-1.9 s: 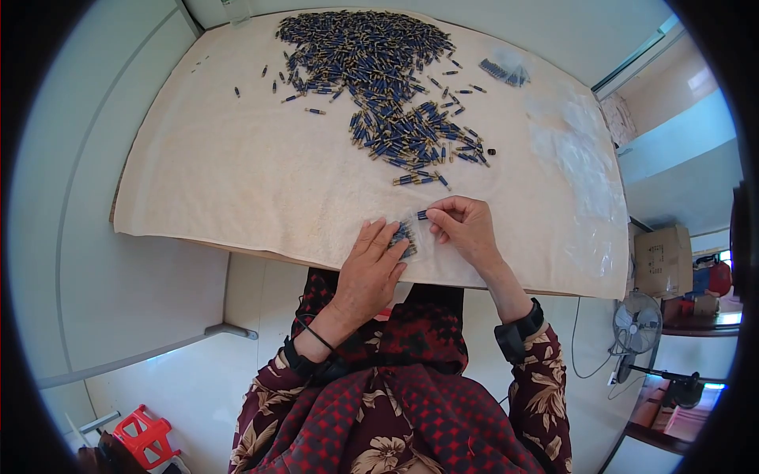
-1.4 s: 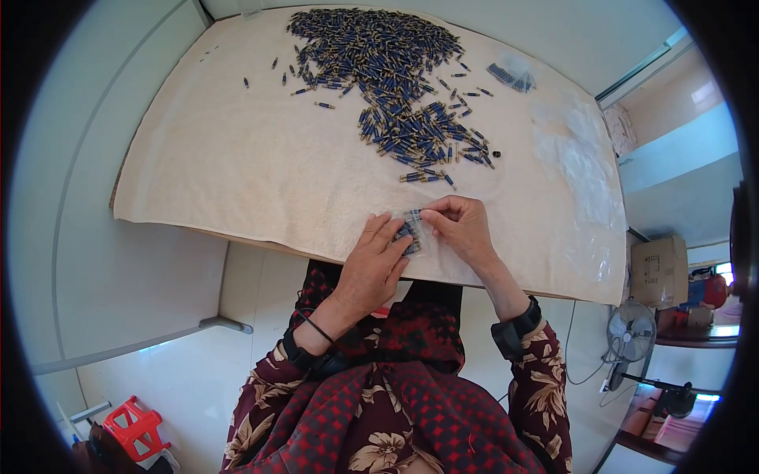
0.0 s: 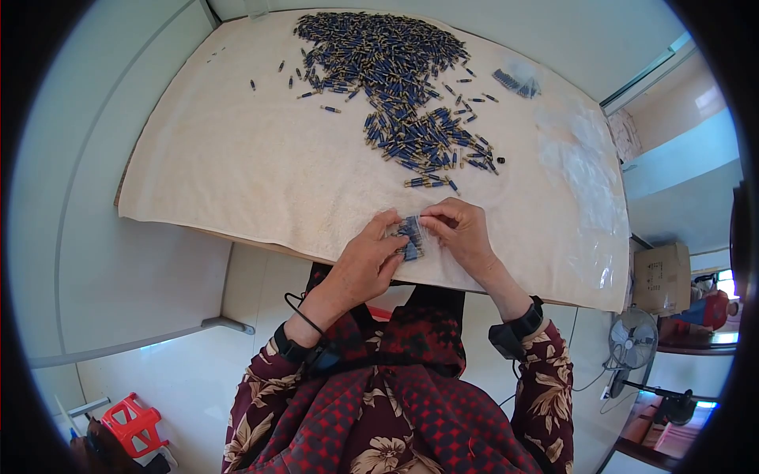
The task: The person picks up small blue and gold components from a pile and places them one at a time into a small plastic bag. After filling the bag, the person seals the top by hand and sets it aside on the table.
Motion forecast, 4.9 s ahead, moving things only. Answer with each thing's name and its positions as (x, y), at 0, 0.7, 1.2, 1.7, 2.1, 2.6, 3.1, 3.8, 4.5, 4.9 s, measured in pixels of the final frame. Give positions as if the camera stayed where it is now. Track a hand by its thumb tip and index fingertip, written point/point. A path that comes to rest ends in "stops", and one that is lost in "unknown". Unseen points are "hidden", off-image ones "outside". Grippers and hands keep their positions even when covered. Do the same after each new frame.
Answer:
small clear plastic bag: (404, 237) (406, 235) (406, 235) (409, 232) (413, 236) (412, 245) (415, 256) (418, 250) (422, 251) (426, 251)
left hand: (398, 258)/(406, 240) (394, 256)/(406, 240) (389, 250)/(403, 240) (388, 221)/(404, 204) (405, 215)/(426, 208) (406, 220)/(416, 214) (413, 231)/(411, 222) (411, 226)/(406, 222) (411, 228)/(409, 222) (408, 229)/(403, 227)
right hand: (424, 224)/(424, 218) (425, 221)/(426, 214) (426, 220)/(422, 213) (438, 218)/(435, 213) (430, 247)/(442, 242) (438, 240)/(447, 242) (441, 234)/(450, 239) (445, 225)/(452, 231) (444, 227)/(446, 230) (443, 223)/(446, 230)

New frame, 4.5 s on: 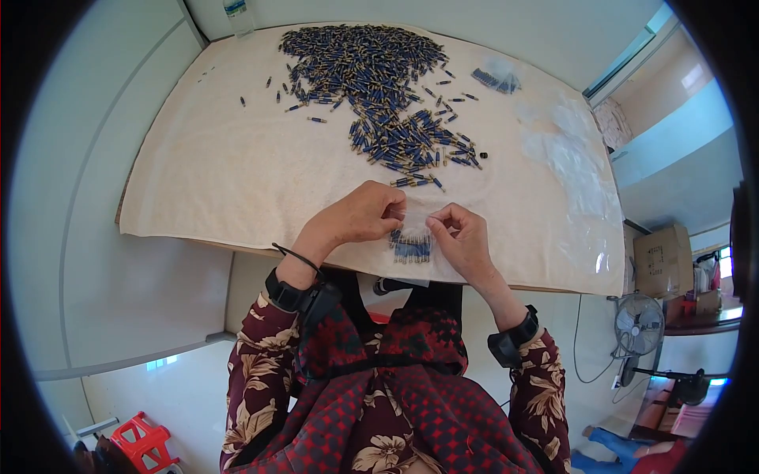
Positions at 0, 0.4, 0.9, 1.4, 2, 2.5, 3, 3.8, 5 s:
small clear plastic bag: (410, 246) (414, 246) (416, 241) (415, 235) (410, 234) (411, 232) (415, 215) (507, 86) (495, 79)
left hand: (398, 225)/(396, 220) (395, 227)/(390, 225) (401, 226)/(398, 223) (408, 223)/(415, 205) (398, 226)/(400, 234) (398, 226)/(401, 235) (399, 217)/(404, 230) (355, 211)/(360, 200) (364, 215)/(367, 213)
right hand: (430, 222)/(432, 225) (429, 219)/(432, 225) (430, 212)/(435, 219) (439, 211)/(441, 215) (439, 212)/(440, 213) (438, 210)/(439, 211) (443, 207)/(440, 188) (518, 99)/(511, 98) (540, 105)/(540, 102)

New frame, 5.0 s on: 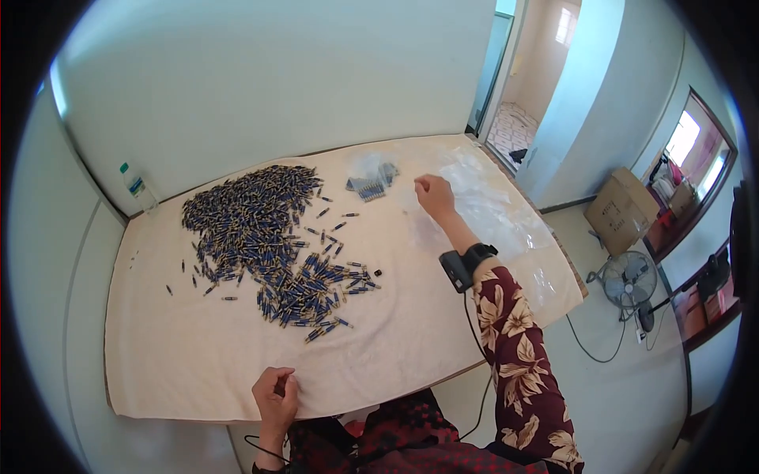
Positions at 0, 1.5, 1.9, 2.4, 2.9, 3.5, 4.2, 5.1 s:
small clear plastic bag: (427, 213) (318, 393) (327, 400) (329, 411) (329, 409) (329, 404) (322, 403) (317, 400)
left hand: (290, 377)/(292, 375) (315, 409)/(296, 385) (296, 397)/(299, 401) (315, 402)/(315, 406) (322, 404)/(324, 405) (319, 400)/(319, 396) (308, 402)/(294, 400) (308, 398)/(303, 400)
right hand: (416, 186)/(416, 182) (320, 380)/(327, 389) (341, 392)/(344, 392) (328, 394)/(328, 391) (337, 393)/(338, 394) (337, 395)/(345, 396) (332, 399)/(344, 396) (329, 395)/(334, 395)

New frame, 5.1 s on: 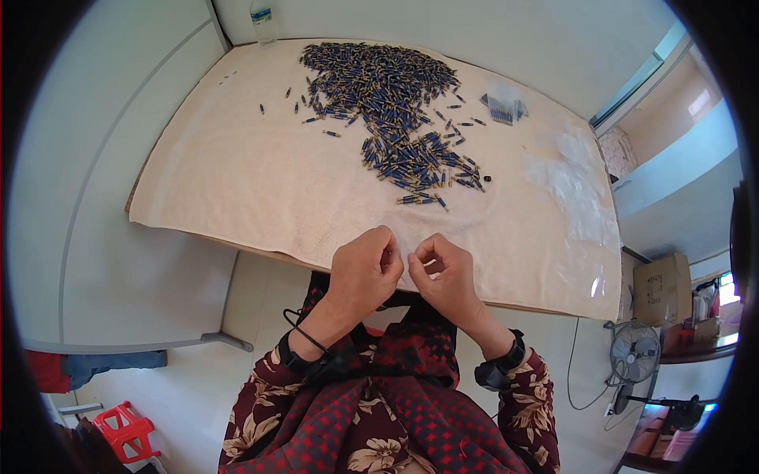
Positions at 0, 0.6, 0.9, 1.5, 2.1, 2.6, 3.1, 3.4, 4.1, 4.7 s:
small clear plastic bag: (396, 258) (390, 239) (388, 235) (388, 236) (382, 233) stops
pair of blue and gold components: hidden hidden hidden hidden (447, 196) (470, 189) (468, 210) (448, 204) (432, 205) (419, 232)
left hand: (394, 249)/(387, 248) (414, 264)/(412, 259) (422, 269)/(423, 266) (410, 266)/(407, 261) (409, 238)/(404, 233) (424, 266)/(421, 253) (427, 303)/(432, 295) (430, 309)/(437, 299) (415, 263)/(419, 252) (417, 241)/(416, 244)
right hand: (413, 257)/(420, 258) (414, 246)/(424, 234) (406, 257)/(414, 243) (395, 250)/(402, 237) (450, 199)/(451, 190) (467, 195)/(467, 184) (469, 207)/(468, 202) (446, 203)/(447, 200) (432, 214)/(433, 207) (423, 231)/(419, 225)

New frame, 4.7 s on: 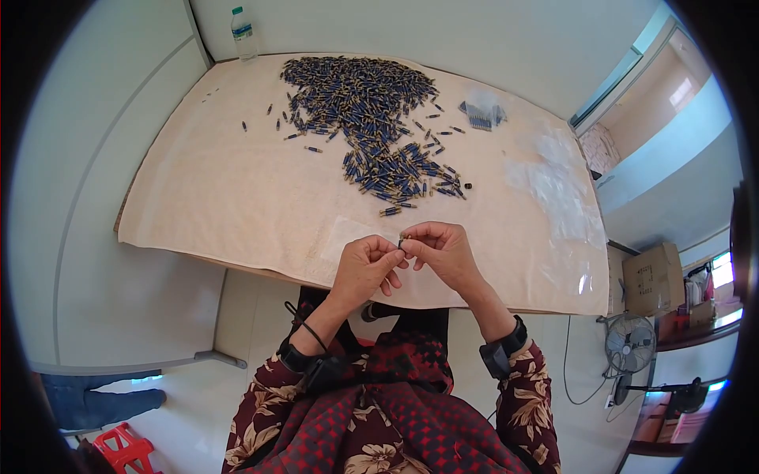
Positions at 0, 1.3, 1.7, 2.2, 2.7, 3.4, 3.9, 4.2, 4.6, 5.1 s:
small clear plastic bag: (362, 249) (365, 248) (374, 246) (376, 249) stops
pair of blue and gold components: (402, 243) (414, 263) (405, 257) (397, 254) (390, 267) (387, 262) stops
small bunch of blue and gold components: (390, 211) (390, 211) (390, 211) (390, 211) (390, 211) (390, 211) (394, 212) (400, 211) (405, 228) (409, 251)
left hand: (400, 252)/(400, 255) (404, 267)/(387, 252) (391, 258)/(378, 255) (393, 248)/(386, 257) (396, 252)/(392, 267) (391, 218)/(385, 222) (390, 216)/(387, 210) (391, 212)/(395, 206) (401, 229)/(400, 219) (409, 253)/(408, 240)
right hand: (406, 242)/(402, 236) (424, 265)/(423, 263) (418, 259)/(417, 258) (407, 261)/(412, 258) (405, 274)/(402, 267) (423, 238)/(423, 235) (414, 214)/(412, 206) (404, 220)/(405, 211) (412, 236)/(411, 234) (415, 261)/(410, 259)

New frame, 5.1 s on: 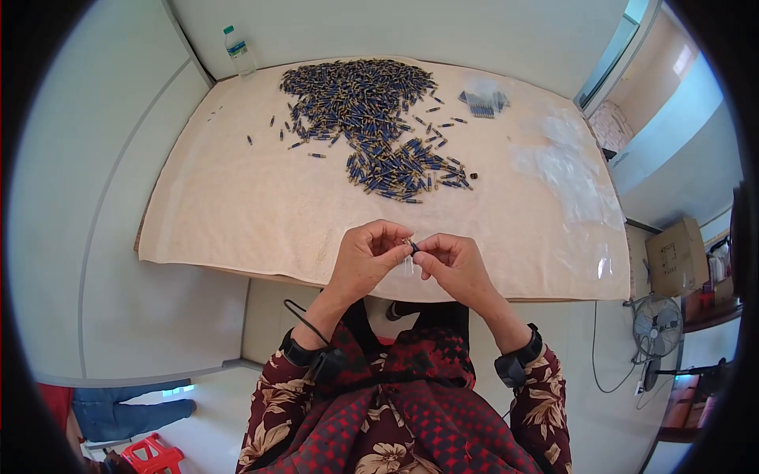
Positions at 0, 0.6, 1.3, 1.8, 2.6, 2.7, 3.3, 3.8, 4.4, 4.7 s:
small bunch of blue and gold components: (412, 246) (411, 284) (430, 274) (429, 256) (412, 255) (411, 257) hidden hidden hidden (397, 261)
left hand: (410, 248)/(409, 236) (403, 288)/(399, 282) (407, 277)/(401, 270) (412, 253)/(395, 250) (397, 245)/(390, 249) (398, 245)/(392, 250) (400, 246)/(393, 250) (405, 249)/(399, 248) (405, 254)/(396, 249) (395, 231)/(392, 223)
right hand: (417, 256)/(414, 254) (419, 291)/(417, 278) (441, 277)/(438, 273) (438, 259)/(437, 255) (420, 256)/(422, 254) (420, 258)/(422, 256) (410, 256)/(412, 253) (414, 263)/(411, 258) (416, 195)/(415, 177) (410, 204)/(411, 187)

